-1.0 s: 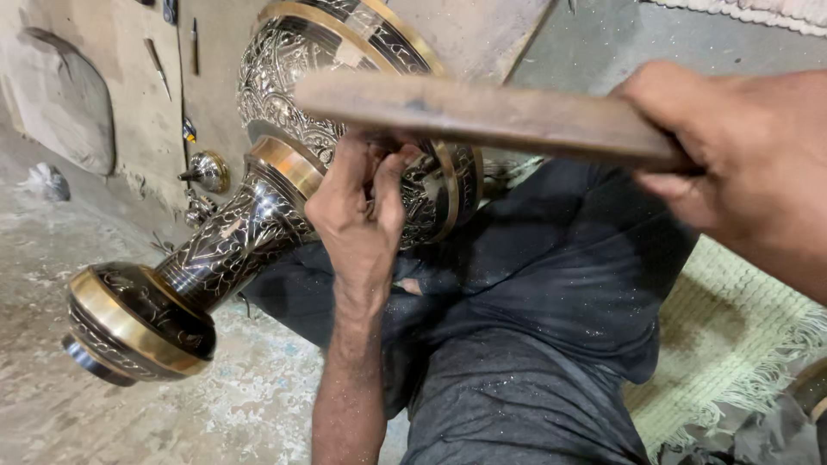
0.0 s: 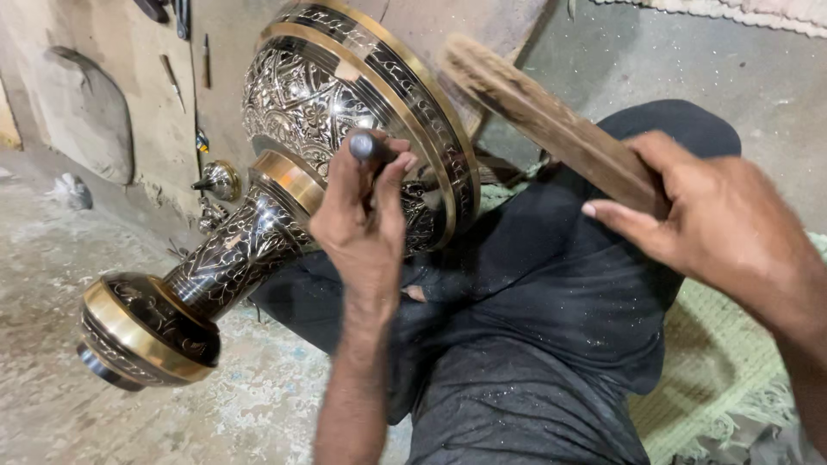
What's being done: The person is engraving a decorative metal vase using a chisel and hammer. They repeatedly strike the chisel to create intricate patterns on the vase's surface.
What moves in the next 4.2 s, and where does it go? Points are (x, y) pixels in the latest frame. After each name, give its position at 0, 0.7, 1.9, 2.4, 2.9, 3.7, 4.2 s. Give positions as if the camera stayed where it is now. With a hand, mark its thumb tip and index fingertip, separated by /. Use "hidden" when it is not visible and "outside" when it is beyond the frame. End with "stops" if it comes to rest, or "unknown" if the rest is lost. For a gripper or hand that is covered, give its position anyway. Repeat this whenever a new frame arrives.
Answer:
wooden mallet stick: (558, 127) (454, 175) (465, 157) (373, 167) (466, 136) (463, 140) (442, 150)
metal chisel: (367, 165) (389, 226) (377, 214) stops
left hand: (389, 148)/(375, 128) (398, 172)/(370, 158) (385, 188)/(376, 190) (385, 188)/(379, 178) (385, 178)/(373, 163) (386, 182)/(382, 163) (380, 177)/(374, 165)
right hand: (605, 221)/(629, 169) (616, 167)/(607, 138) (616, 161)/(608, 119) (609, 143)/(598, 119) (629, 125)/(618, 104) (626, 140)/(618, 110) (618, 163)/(613, 126)

